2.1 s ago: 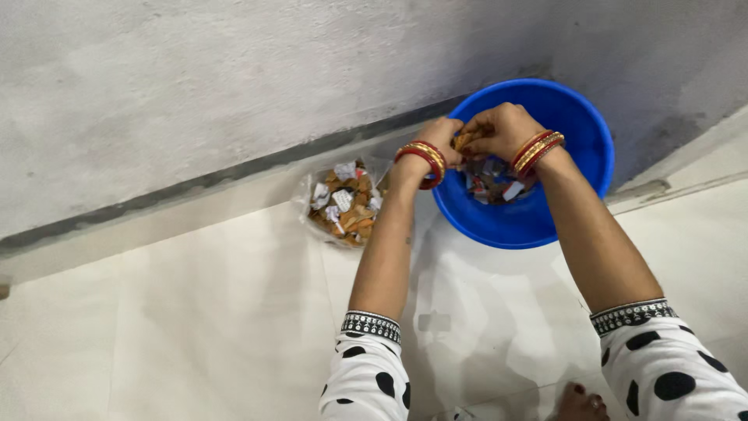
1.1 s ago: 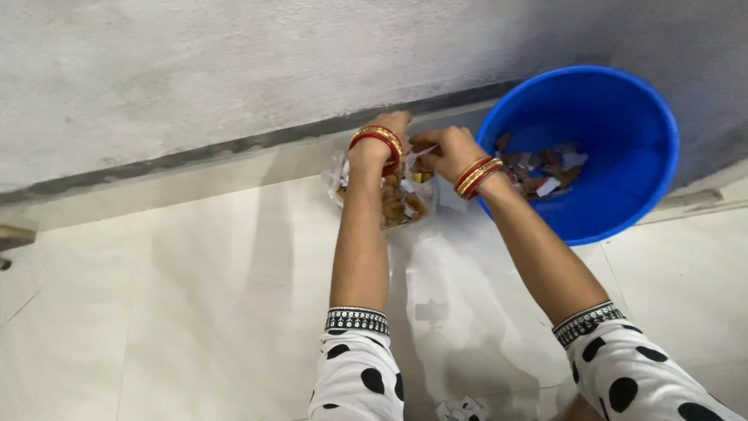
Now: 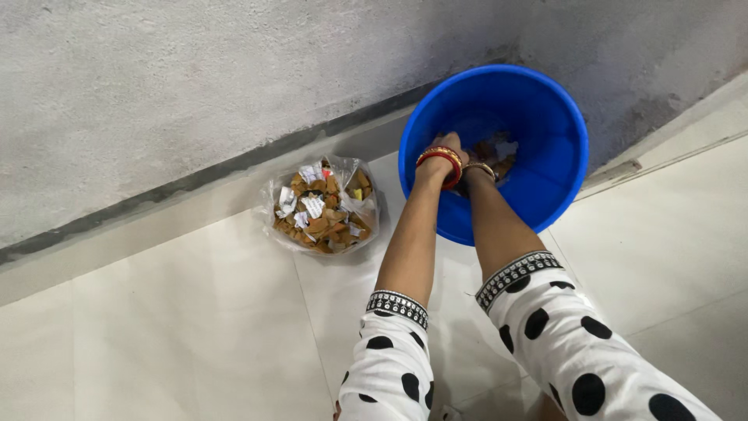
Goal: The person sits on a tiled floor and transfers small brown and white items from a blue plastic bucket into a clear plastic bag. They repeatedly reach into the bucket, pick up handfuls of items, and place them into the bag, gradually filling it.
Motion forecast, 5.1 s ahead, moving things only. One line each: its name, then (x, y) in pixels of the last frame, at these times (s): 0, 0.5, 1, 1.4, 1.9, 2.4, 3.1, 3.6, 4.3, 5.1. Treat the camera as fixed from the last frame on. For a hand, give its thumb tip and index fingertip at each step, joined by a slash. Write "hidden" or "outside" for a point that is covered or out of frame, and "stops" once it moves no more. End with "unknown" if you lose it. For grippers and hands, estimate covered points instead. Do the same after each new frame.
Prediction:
blue plastic bucket: (493, 154) (493, 154) (490, 191) (473, 194) (482, 161) (503, 130) (505, 129) (514, 125) (507, 132) (507, 132)
small stack of brown cardboard scraps: hidden hidden hidden hidden hidden (489, 101) (488, 106) (476, 97) (483, 89) (423, 101)
left hand: (461, 155)/(455, 147) (461, 157)/(453, 145) (458, 156)/(452, 146) (460, 156)/(453, 161) (456, 116)/(453, 100) (431, 111)/(441, 79) (431, 114)/(437, 82) (441, 102)/(446, 81) (468, 88)/(480, 69) (407, 99)/(417, 84)
right hand: (458, 157)/(468, 153) (468, 154)/(480, 150) (473, 153)/(482, 147) (476, 140)/(478, 131) (480, 130)/(472, 121) (499, 104)/(487, 97) (495, 110)/(486, 102) (480, 103)/(474, 93) (487, 93)/(486, 80) (426, 109)/(419, 87)

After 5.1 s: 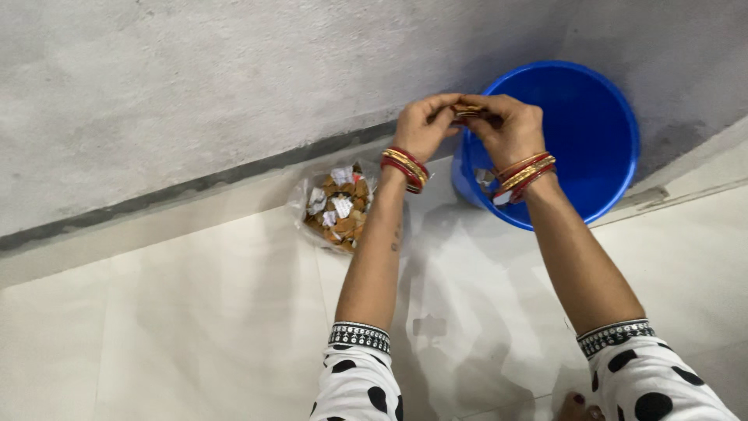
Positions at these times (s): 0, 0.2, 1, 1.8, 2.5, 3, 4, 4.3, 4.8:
small stack of brown cardboard scraps: (466, 112) (404, 136) (344, 174) hidden hidden hidden hidden hidden hidden
handful of brown and white scraps: hidden hidden hidden hidden hidden hidden hidden (537, 165) (445, 151)
left hand: (450, 109)/(460, 96) (395, 126)/(407, 119) (333, 178)/(335, 176) (409, 139)/(406, 126) (516, 149)/(520, 140) (500, 204)/(497, 200) (515, 190)/(510, 185) (521, 167)/(522, 158) (431, 143)/(439, 145)
right hand: (471, 120)/(466, 99) (412, 145)/(409, 122) (346, 186)/(339, 175) (420, 166)/(414, 156) (560, 154)/(544, 140) (567, 169)/(547, 156) (596, 156)/(575, 136) (591, 166)/(580, 138) (460, 158)/(452, 136)

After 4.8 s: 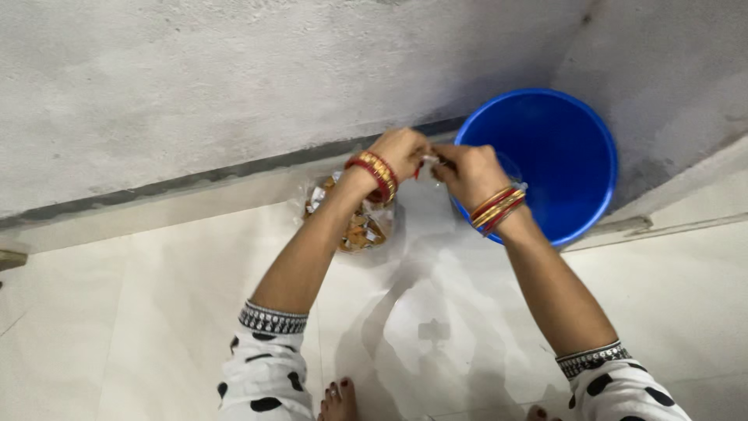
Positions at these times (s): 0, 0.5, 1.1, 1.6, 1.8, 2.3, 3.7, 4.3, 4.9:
handful of brown and white scraps: (428, 161) (345, 186) hidden hidden hidden hidden hidden hidden hidden
crumpled white paper scraps: hidden (513, 189) (513, 189) (513, 189) (513, 189) (513, 189) (529, 189) (535, 154) (408, 185)
left hand: (418, 152)/(427, 155) (335, 186)/(346, 185) (328, 194)/(333, 188) (397, 177)/(397, 163) (442, 171)/(445, 161) (511, 175)/(516, 161) (523, 190)/(524, 175) (522, 162)/(530, 149) (400, 191)/(405, 178)
right hand: (436, 169)/(431, 148) (354, 210)/(346, 181) (360, 210)/(350, 185) (409, 185)/(399, 162) (464, 167)/(458, 150) (561, 175)/(555, 162) (566, 178)/(566, 158) (540, 166)/(540, 133) (409, 197)/(405, 168)

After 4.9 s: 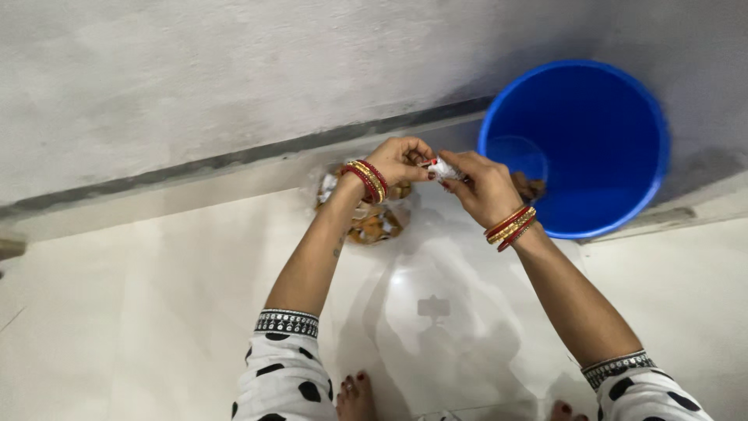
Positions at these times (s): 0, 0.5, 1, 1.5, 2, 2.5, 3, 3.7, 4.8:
clear plastic bag of scraps: (361, 205) (361, 205) (361, 205) (361, 205) (361, 205) (361, 205) (361, 205) (361, 205) (383, 194)
crumpled white paper scraps: (442, 170) (351, 184) (343, 191) (339, 225) hidden hidden hidden hidden hidden
left hand: (429, 176)/(434, 162) (347, 186)/(348, 175) (340, 194)/(348, 180) (335, 192)/(347, 184) (336, 193)/(345, 190) (371, 230)/(374, 186) (363, 224)/(357, 189) (355, 223)/(346, 196) (356, 205)/(356, 174)
right hand: (445, 183)/(441, 151) (364, 191)/(355, 169) (355, 194)/(350, 176) (365, 197)/(357, 188) (350, 231)/(346, 224) (370, 210)/(369, 186) (380, 214)/(375, 177) (378, 235)/(375, 203) (411, 211)/(403, 163)

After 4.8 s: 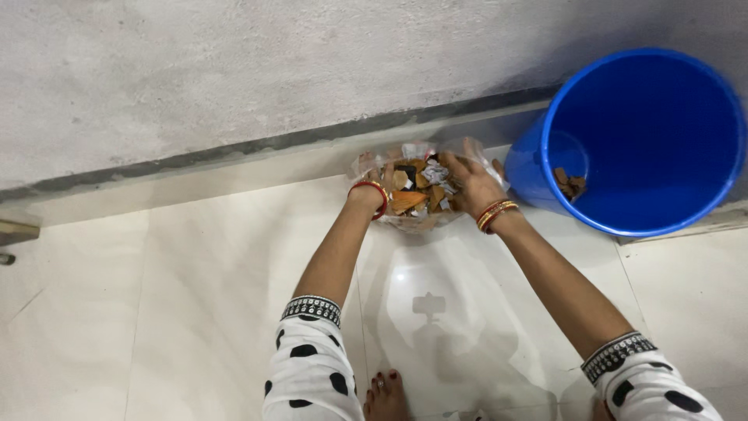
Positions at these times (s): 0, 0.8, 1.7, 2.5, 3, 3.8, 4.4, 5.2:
clear plastic bag of scraps: (423, 184) (431, 183) (425, 184) (440, 191) stops
handful of brown and white scraps: hidden hidden hidden hidden hidden hidden (604, 158) (430, 187)
left hand: (386, 195)/(387, 164) (400, 181)/(418, 141) (420, 197)/(404, 182) (575, 156)/(582, 152) (593, 189)/(589, 173) (608, 211)/(605, 203) (597, 155)/(606, 157) (424, 183)/(431, 183)
right hand: (451, 203)/(447, 153) (465, 177)/(461, 141) (473, 210)/(468, 202) (662, 162)/(645, 147) (693, 178)/(681, 162) (688, 158)/(689, 143) (715, 150)/(714, 135) (486, 196)/(476, 185)

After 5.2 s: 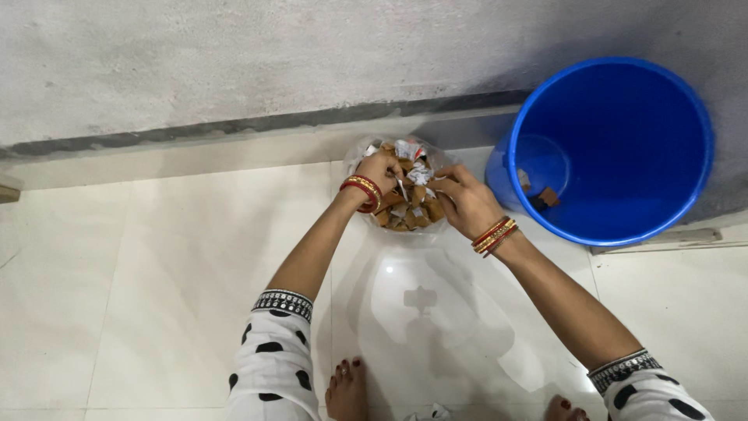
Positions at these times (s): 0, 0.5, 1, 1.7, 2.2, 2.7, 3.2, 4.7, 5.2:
blue plastic bucket: (604, 152) (604, 152) (604, 152) (604, 152) (604, 152) (604, 152) (604, 152) (609, 205) (610, 199)
few brown cardboard pieces: hidden hidden hidden (470, 257) (425, 188) hidden hidden hidden hidden
left hand: (392, 179)/(400, 180) (436, 215)/(445, 206) (468, 250)/(465, 245) (479, 267)/(481, 255) (425, 197)/(428, 188) (389, 183)/(369, 159) (465, 165)/(446, 135) (517, 174)/(529, 144) (527, 160)/(528, 124)
right hand: (441, 196)/(431, 185) (475, 224)/(474, 220) (470, 224)/(461, 201) (477, 261)/(481, 249) (438, 191)/(437, 183) (434, 186)/(427, 167) (575, 156)/(571, 133) (505, 179)/(513, 150) (518, 209)/(517, 197)

